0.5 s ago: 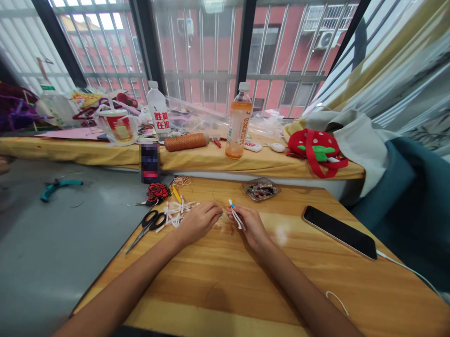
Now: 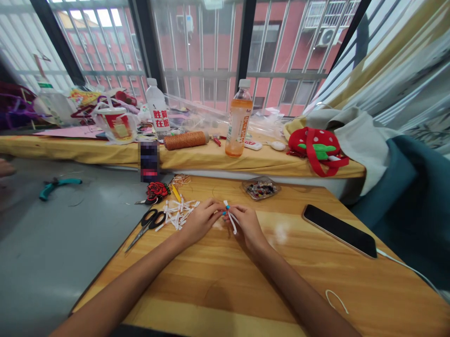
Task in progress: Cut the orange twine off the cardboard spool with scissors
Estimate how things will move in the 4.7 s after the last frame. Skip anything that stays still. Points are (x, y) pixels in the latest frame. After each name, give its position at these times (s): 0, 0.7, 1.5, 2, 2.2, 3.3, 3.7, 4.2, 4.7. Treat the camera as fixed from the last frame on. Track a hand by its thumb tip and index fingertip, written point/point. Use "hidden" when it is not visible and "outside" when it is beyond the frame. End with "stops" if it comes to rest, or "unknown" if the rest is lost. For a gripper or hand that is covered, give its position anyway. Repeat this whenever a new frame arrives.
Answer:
left hand: (222, 212)/(228, 211) (218, 208)/(228, 205) (214, 203)/(216, 199) (214, 205)/(216, 205) (217, 209)/(218, 209) (218, 210)/(230, 208) (216, 207)/(225, 204) stops

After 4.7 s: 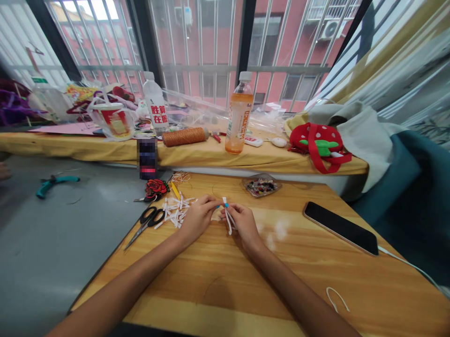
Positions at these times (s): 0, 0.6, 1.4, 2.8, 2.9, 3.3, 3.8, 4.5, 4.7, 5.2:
folded white ribbon strip: (227, 213) (228, 214) (226, 215) (225, 211) (225, 211) (225, 211) (224, 204) stops
left hand: (215, 206)/(225, 204) (218, 208)/(223, 208) (218, 208)/(220, 209) (218, 208)/(221, 208) (217, 208)/(221, 209) (214, 209)/(219, 209) (217, 207)/(221, 204) (215, 208)/(217, 207) (214, 199)/(215, 201) (219, 205)/(218, 204)

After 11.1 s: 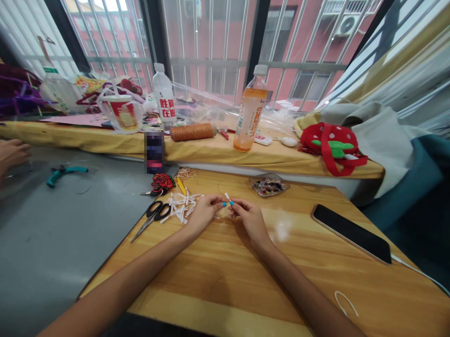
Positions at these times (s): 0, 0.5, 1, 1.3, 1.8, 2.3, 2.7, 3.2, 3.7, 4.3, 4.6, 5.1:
left hand: (227, 204)/(229, 204) (229, 206)/(231, 205) (231, 207)/(232, 206) (227, 203)/(230, 204) (231, 207)/(232, 195) (228, 204)/(231, 206) (225, 200)/(227, 203) (225, 201)/(232, 208) (230, 205)/(233, 206) (227, 209)/(230, 212) (227, 206)/(229, 209) (225, 205)/(229, 207)
right hand: (231, 203)/(227, 201) (231, 206)/(226, 203) (236, 206)/(228, 204) (239, 200)/(235, 194) (237, 201)/(233, 196) (234, 202)/(232, 198) (233, 203)/(230, 198) (234, 202)/(230, 199) (234, 203)/(230, 199) (231, 206)/(225, 204) (230, 206)/(224, 203) (232, 209)/(226, 208)

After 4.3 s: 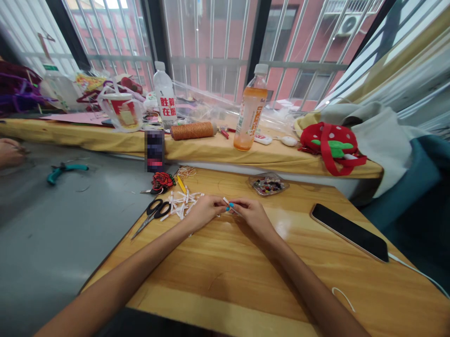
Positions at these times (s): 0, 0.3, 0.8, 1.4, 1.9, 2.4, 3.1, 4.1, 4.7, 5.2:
folded white ribbon strip: (229, 203) (231, 206) (229, 203) (229, 200) (233, 198) (229, 199) (236, 194) (230, 198) stops
left hand: (226, 208)/(230, 210) (227, 204)/(228, 207) (224, 204)/(228, 206) (223, 202)/(227, 203) (226, 206)/(229, 198) (222, 203)/(224, 206) (228, 198)/(230, 211) (226, 204)/(231, 202) (223, 201)/(231, 199) (222, 199)/(230, 196)
right hand: (230, 205)/(225, 203) (230, 205)/(224, 201) (232, 208)/(226, 207) (233, 203)/(229, 207) (236, 200)/(232, 200) (232, 204)/(228, 204) (238, 198)/(233, 196) (234, 201)/(228, 196) stops

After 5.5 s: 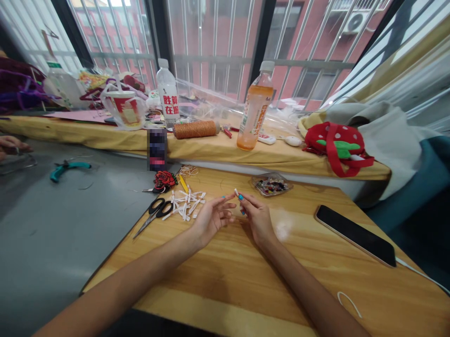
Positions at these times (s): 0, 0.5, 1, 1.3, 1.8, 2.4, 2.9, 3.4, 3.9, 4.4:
folded white ribbon strip: (238, 195) (234, 198) (234, 198) (235, 198) (236, 197) (235, 197) (231, 198) (230, 199) (231, 200) (232, 203)
left hand: (225, 200)/(235, 195) (229, 203)/(234, 200) (232, 201)/(234, 193) (232, 201)/(229, 196) (229, 201)/(233, 195) (230, 203)/(231, 201) (233, 206)/(234, 205) (231, 205)/(232, 202) (233, 206)/(234, 203) (235, 202)/(236, 202)
right hand: (240, 199)/(236, 194) (237, 201)/(232, 196) (235, 201)/(231, 198) (236, 200)/(233, 197) (237, 200)/(235, 195) (237, 201)/(233, 195) (234, 202)/(232, 195) (234, 204)/(230, 199) (235, 204)/(231, 203) (236, 204)/(232, 205)

